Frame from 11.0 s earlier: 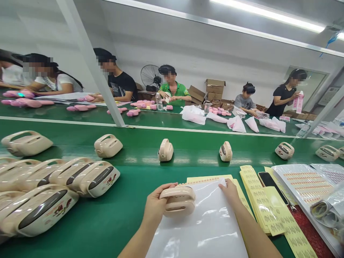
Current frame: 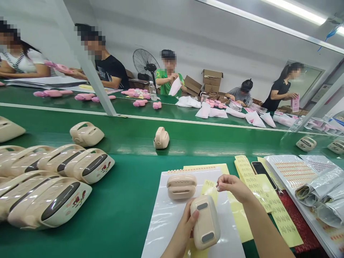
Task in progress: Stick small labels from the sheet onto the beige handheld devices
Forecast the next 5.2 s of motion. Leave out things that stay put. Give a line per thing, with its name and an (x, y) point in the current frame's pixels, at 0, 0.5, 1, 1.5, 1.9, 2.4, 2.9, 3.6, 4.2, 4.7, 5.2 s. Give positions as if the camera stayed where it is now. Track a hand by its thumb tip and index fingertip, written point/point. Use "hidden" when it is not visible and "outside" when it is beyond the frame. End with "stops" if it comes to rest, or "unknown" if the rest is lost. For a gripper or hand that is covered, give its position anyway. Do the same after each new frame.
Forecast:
yellow label strip: (207, 193) (207, 193) (207, 193) (207, 193) (207, 193) (204, 202) (206, 197) (213, 210) stops
beige handheld device: hidden (208, 222) (207, 222) (204, 225) (171, 238) (111, 164) stops
beige handheld device: (161, 138) (161, 138) (161, 138) (161, 138) (161, 138) (161, 138) (161, 138) (198, 147) hidden hidden (196, 230)
right hand: (216, 187)/(219, 188) (210, 219)/(214, 217) (209, 213)/(212, 214) (212, 208)/(210, 198) (186, 233)/(192, 190) (202, 209)/(203, 192) (202, 208)/(203, 191) (215, 154)/(223, 142) (201, 187)/(200, 179) (201, 198)/(202, 198) (207, 192)/(211, 194)

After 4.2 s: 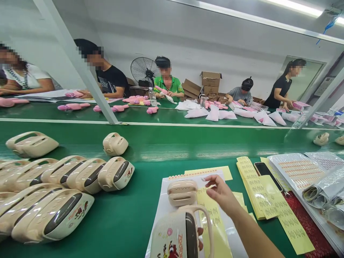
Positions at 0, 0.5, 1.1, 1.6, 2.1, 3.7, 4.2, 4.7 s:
beige handheld device: hidden hidden (198, 238) (208, 236) (208, 236) (98, 207) (88, 209) (88, 209)
beige handheld device: (115, 145) (115, 145) (115, 145) (115, 145) (115, 145) (115, 145) (136, 140) (141, 141)
right hand: (201, 192)/(200, 184) (203, 202)/(205, 203) (208, 197)/(213, 199) (209, 234)/(213, 231) (209, 232)/(213, 229) (201, 210)/(202, 197) unknown

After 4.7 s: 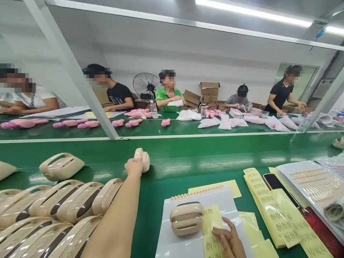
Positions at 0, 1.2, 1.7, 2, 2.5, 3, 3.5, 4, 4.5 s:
beige handheld device: (142, 160) outside outside outside outside outside outside outside outside
left hand: (142, 154)/(138, 154) outside unknown
right hand: (225, 232)/(220, 219) (225, 224)/(225, 227) (223, 231)/(222, 235) (225, 230)/(226, 234) (224, 234)/(225, 238) (227, 232)/(227, 236) (227, 240)/(223, 241) (237, 242)/(240, 240) outside

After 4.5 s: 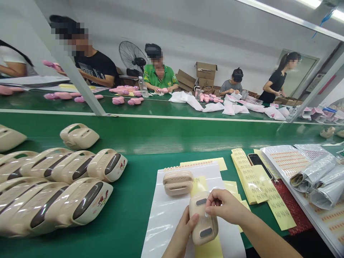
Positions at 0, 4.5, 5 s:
beige handheld device: (203, 218) (134, 163) (134, 163)
right hand: (207, 212)/(208, 211) (195, 206)/(192, 183) (203, 195)/(203, 197)

